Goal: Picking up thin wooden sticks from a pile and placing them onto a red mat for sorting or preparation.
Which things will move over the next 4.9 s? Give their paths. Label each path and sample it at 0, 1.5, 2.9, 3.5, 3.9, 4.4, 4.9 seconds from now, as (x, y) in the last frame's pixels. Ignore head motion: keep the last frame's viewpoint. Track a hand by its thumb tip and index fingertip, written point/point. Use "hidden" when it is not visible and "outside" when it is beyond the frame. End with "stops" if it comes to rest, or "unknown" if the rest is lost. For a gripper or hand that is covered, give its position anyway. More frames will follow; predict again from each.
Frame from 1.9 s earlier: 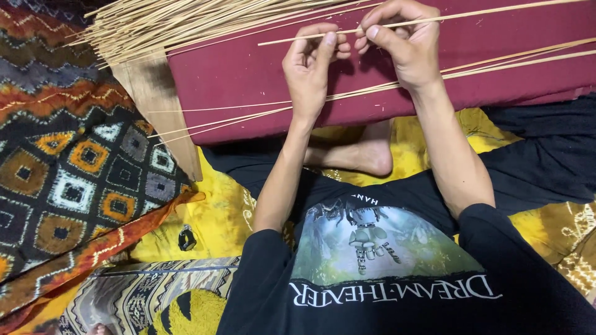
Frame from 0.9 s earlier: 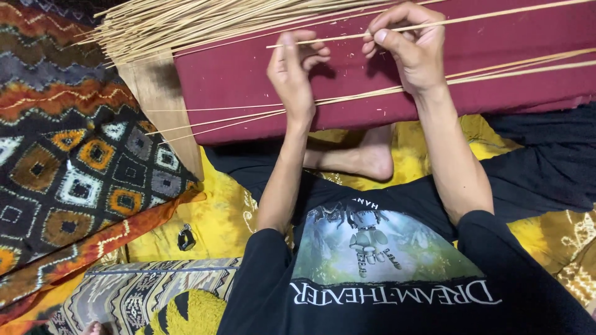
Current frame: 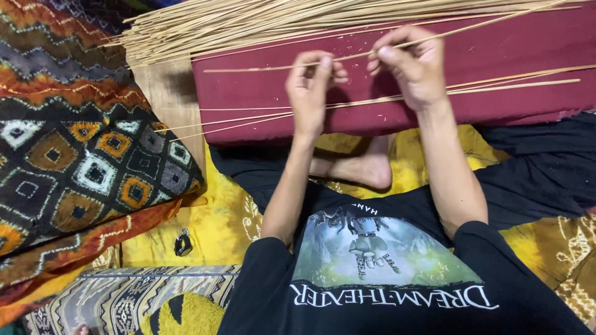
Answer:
thin wooden stick: (414, 43) (396, 96) hidden hidden hidden hidden hidden
thin wooden stick: hidden hidden (269, 36) (244, 63) (239, 58) (247, 50) (235, 53)
left hand: (322, 59)/(325, 53) (332, 115)/(320, 91) (369, 81)/(365, 50) (290, 54)/(294, 46) (334, 35)/(336, 23) stops
right hand: (386, 49)/(386, 40) outside (433, 33)/(427, 30) (437, 20)/(447, 8) (398, 21)/(401, 7) outside (437, 1)/outside

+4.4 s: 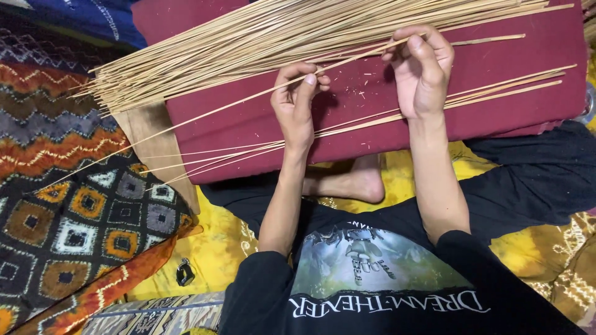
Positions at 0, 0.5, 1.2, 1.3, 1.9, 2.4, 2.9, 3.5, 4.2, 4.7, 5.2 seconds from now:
thin wooden stick: (226, 106) (215, 109) (219, 114) (222, 111) (253, 102) (272, 93) (261, 89) (265, 88) (256, 91) (267, 96) (257, 101)
left hand: (313, 79)/(310, 68) (314, 79)/(308, 67) (320, 86)/(302, 66) (316, 86)/(301, 68) (317, 82)/(317, 72) (322, 83)/(321, 73) (325, 85)/(317, 68) (330, 85)/(311, 62) (341, 91)/(342, 73) (323, 81)/(324, 72) (303, 83)/(303, 76)
right hand: (413, 40)/(404, 33) (408, 42)/(394, 38) (402, 51)/(390, 46) (408, 47)/(395, 43) (436, 39)/(428, 37) (387, 60)/(385, 54) (394, 59)/(390, 50) (393, 58)/(390, 52) (397, 54)/(392, 47) (384, 65)/(384, 55) (435, 39)/(428, 34)

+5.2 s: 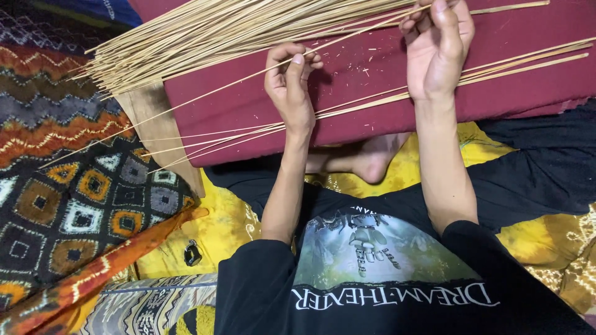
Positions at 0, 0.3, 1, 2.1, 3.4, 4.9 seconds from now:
thin wooden stick: (251, 76) (260, 75) (271, 65) (302, 59) (332, 47) (381, 29)
left hand: (300, 57)/(299, 49) (316, 57)/(317, 47) (311, 54)/(310, 43) (318, 57)/(317, 46) (321, 57)/(317, 45) (313, 54)/(310, 44)
right hand: (441, 5)/outside (391, 29)/(387, 19) (412, 14)/(412, 6) (391, 29)/(393, 17) (389, 29)/(391, 18) (395, 23)/(397, 15)

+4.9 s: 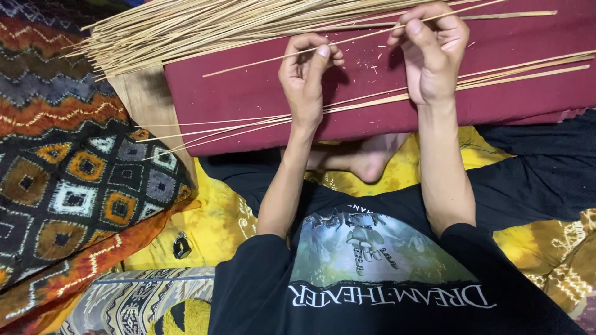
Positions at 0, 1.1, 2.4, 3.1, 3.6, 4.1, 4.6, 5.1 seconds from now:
thin wooden stick: (396, 29) (458, 20) (440, 20) (392, 36) (365, 21) (356, 18) (349, 18) (346, 26)
left hand: (325, 50)/(324, 40) (343, 55)/(341, 45) (301, 51)/(301, 43) (319, 55)/(317, 44) (288, 48)/(285, 39) (274, 46)/(269, 39) (274, 47)/(268, 39) (280, 51)/(274, 43)
right hand: (410, 24)/(413, 17) (389, 39)/(391, 29) (402, 29)/(403, 19) (388, 42)/(390, 27) (391, 18)/(386, 6) (393, 11)/outside outside (427, 3)/outside

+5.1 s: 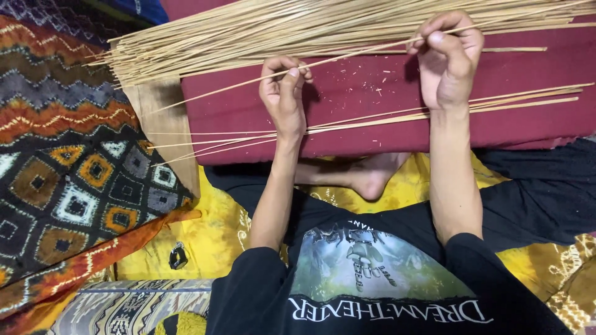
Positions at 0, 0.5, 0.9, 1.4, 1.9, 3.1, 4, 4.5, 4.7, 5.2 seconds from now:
thin wooden stick: (359, 52) (341, 62) (326, 67) (324, 67) (323, 64) (316, 70) (285, 75) (239, 93) (233, 86) (222, 86)
left hand: (295, 71)/(291, 64) (305, 75)/(300, 67) (312, 75)/(306, 65) (315, 73)/(311, 64) (307, 71)/(303, 64) (313, 74)/(307, 66) (316, 72)/(312, 63) (324, 74)/(319, 63) (319, 68)/(315, 59) (321, 63)/(317, 53)
right hand: (434, 36)/(437, 28) (419, 46)/(421, 40) (412, 47)/(409, 43) (398, 49)/(397, 44) (403, 53)/(400, 42) (393, 59)/(395, 47) (394, 54)/(393, 43) (404, 51)/(405, 39) (425, 39)/(427, 28) (462, 23)/(463, 15)

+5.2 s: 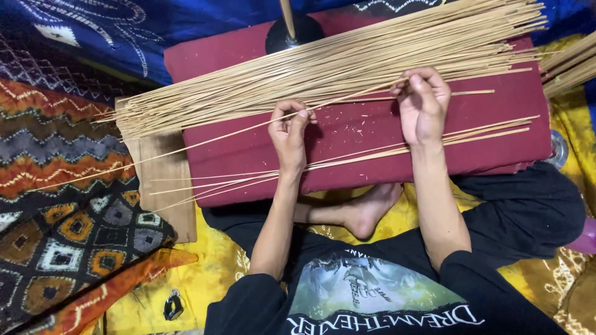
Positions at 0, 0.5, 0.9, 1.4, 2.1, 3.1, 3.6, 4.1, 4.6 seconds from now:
thin wooden stick: (223, 136) (225, 135) (224, 136) (220, 138) (233, 141) (232, 159) (234, 151) (241, 146) (243, 145)
left hand: (306, 114)/(302, 107) (302, 116)/(299, 109) (301, 116)/(299, 109) (306, 117)/(303, 109) (311, 119)/(309, 113) (339, 126)/(338, 117) (334, 124)/(334, 116) stops
right hand: (413, 79)/(412, 74) (390, 93)/(383, 85) (389, 94)/(381, 85) (388, 96)/(375, 89) (385, 97)/(382, 92) (399, 102)/(396, 105) (396, 104)/(395, 109) (374, 113)/(379, 108) (398, 106)/(400, 103)

